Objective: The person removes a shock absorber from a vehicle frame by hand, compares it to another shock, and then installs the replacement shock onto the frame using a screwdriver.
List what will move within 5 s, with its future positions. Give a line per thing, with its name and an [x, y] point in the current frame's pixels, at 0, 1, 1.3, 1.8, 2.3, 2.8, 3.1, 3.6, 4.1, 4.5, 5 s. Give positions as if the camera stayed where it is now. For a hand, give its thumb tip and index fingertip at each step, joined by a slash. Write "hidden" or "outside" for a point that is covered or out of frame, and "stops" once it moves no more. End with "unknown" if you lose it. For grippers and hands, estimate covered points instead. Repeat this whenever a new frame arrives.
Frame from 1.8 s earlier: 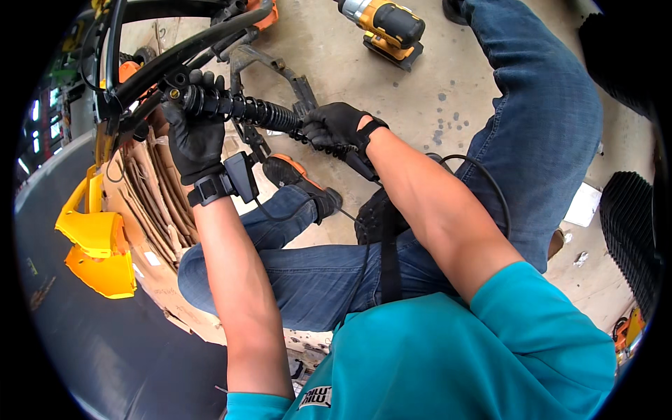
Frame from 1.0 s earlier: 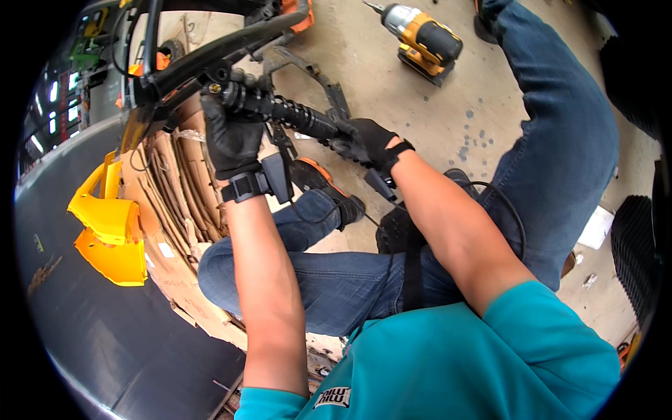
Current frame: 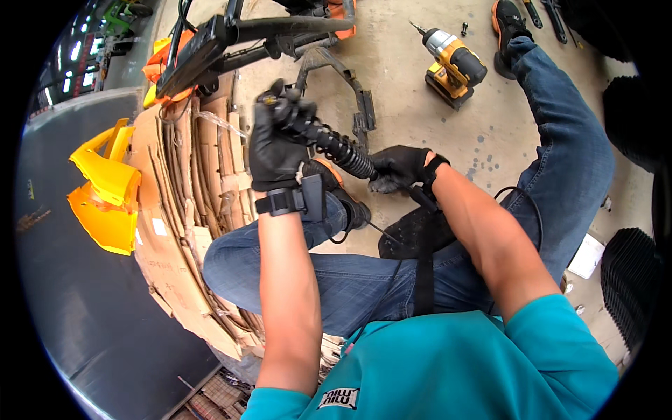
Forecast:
black coil-spring shock absorber: [328, 142] [263, 179] [273, 169] [290, 158] [320, 114] [313, 101] [315, 96] [319, 90] [324, 92] [335, 149] [312, 151]
left hand: [250, 105]/[279, 82] [158, 138]/[187, 111] [166, 131]/[198, 104] [187, 123]/[216, 107] [255, 76]/[291, 65] [265, 69]/[293, 55] [269, 65]/[296, 50] [278, 77]/[295, 60] [269, 70]/[295, 50] [262, 82]/[296, 84] [215, 83]/[233, 104]
right hand: [368, 163]/[363, 170] [336, 243]/[348, 243] [336, 222]/[344, 221] [345, 207]/[347, 195] [327, 149]/[337, 119] [319, 136]/[325, 119] [319, 134]/[324, 116] [317, 132]/[321, 117] [343, 142]/[338, 131] [360, 185]/[356, 174] [374, 202]/[357, 188]

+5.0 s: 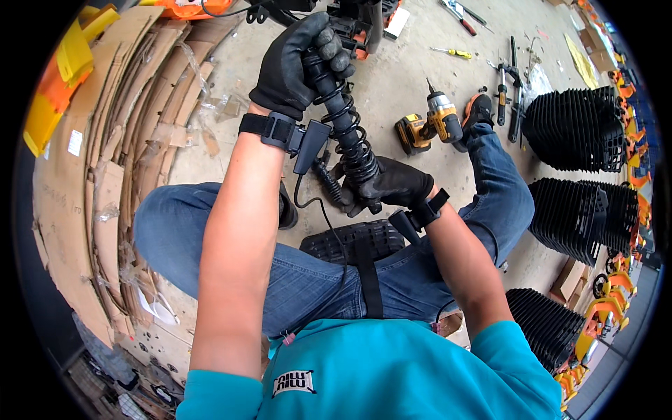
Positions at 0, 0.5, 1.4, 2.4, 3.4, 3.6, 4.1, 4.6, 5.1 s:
black coil-spring shock absorber: [345, 124] [333, 114] [332, 111] [308, 114] [300, 107] [293, 108] [287, 113] [296, 113] [292, 116]
left hand: [316, 14]/[316, 42] outside/[301, 6] outside/[317, 5] outside outside outside outside outside outside
right hand: [366, 193]/[341, 178] [337, 186]/[334, 171] [322, 163]/[342, 147] [354, 203]/[319, 215] [313, 204]/[312, 192] [323, 216]/[317, 196] [329, 224]/[333, 204] [351, 201]/[352, 187] [365, 222]/[356, 184]

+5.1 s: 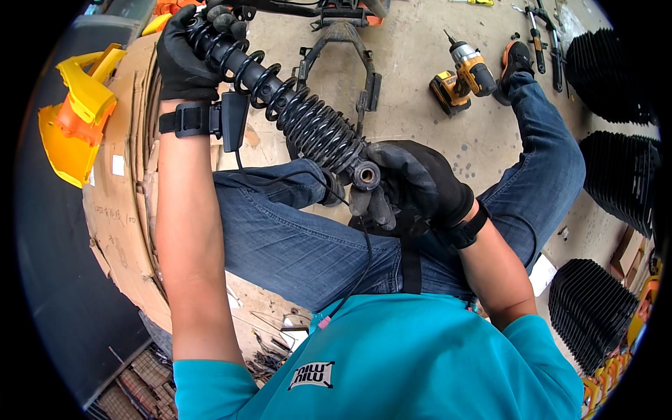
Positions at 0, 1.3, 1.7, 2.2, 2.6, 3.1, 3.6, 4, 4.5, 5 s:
black coil-spring shock absorber: [284, 101] [308, 84] [304, 91] [285, 81] [298, 81] [298, 80] [305, 88] [310, 93] [341, 94] [373, 78]
left hand: [190, 10]/[212, 3] [227, 15]/[240, 17] [233, 36]/[230, 11] [206, 12]/[242, 9] [189, 10]/[252, 2] [210, 11]/[251, 3] [221, 11]/[248, 6] [235, 15]/[254, 10] [288, 14]/[301, 17] [295, 20]/[325, 15]
right hand: [379, 194]/[364, 155] [394, 143]/[364, 152] [384, 133]/[370, 155] [362, 154]/[354, 166] [364, 162]/[357, 159] [364, 157]/[354, 165] [369, 157]/[354, 163] [372, 155]/[355, 162] [364, 161]/[364, 148] [392, 144]/[380, 130]

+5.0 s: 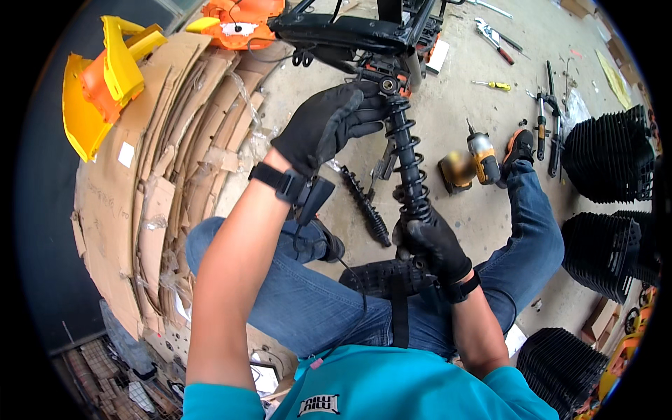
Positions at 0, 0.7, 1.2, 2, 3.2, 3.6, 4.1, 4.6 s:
black coil-spring shock absorber: [407, 163] [394, 168] [406, 180] [392, 170] [388, 180] [382, 181] stops
left hand: [355, 90]/[378, 90] [377, 106]/[386, 88] [394, 113]/[406, 121] [358, 87]/[378, 85] [391, 128]/[401, 142] [386, 130]/[391, 134] stops
right hand: [411, 224]/[398, 207] [382, 237]/[390, 204] [397, 223]/[412, 201] [384, 234]/[388, 211] [413, 200]/[364, 202] [411, 193]/[360, 200] [407, 198]/[361, 202] [402, 201]/[364, 203]

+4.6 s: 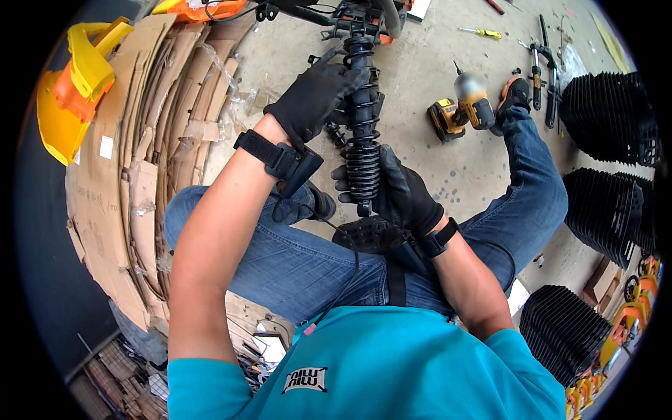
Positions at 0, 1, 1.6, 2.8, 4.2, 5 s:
black coil-spring shock absorber: [362, 124] [366, 117] [364, 118] [357, 115] [362, 107] [350, 89]
left hand: [364, 72]/[370, 78] [364, 72]/[376, 83] [349, 54]/[371, 70] [365, 74]/[368, 79] [357, 50]/[378, 66] [352, 29]/[370, 48]
right hand: [388, 147]/[348, 153] [383, 150]/[349, 157] [365, 166]/[349, 157] [351, 186]/[361, 147] [336, 170]/[354, 149] [320, 146]/[340, 122]

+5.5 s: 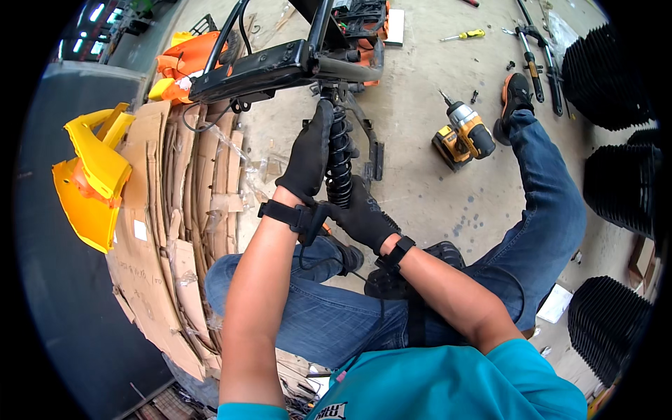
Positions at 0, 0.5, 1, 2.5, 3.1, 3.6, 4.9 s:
black coil-spring shock absorber: [339, 155] [355, 141] [365, 111] [369, 106] [358, 128] [352, 119] [364, 130]
left hand: [324, 101]/[348, 119] [336, 109]/[349, 116] [364, 105]/[368, 122] [378, 136]/[370, 138] [375, 132]/[364, 129] [362, 128]/[361, 122] [368, 136]/[359, 134]
right hand: [322, 205]/[337, 187] [346, 198]/[351, 179] [316, 178]/[337, 168] [325, 174]/[326, 162] [355, 139]/[358, 111] [341, 121]/[347, 102] [368, 72]/[360, 55]

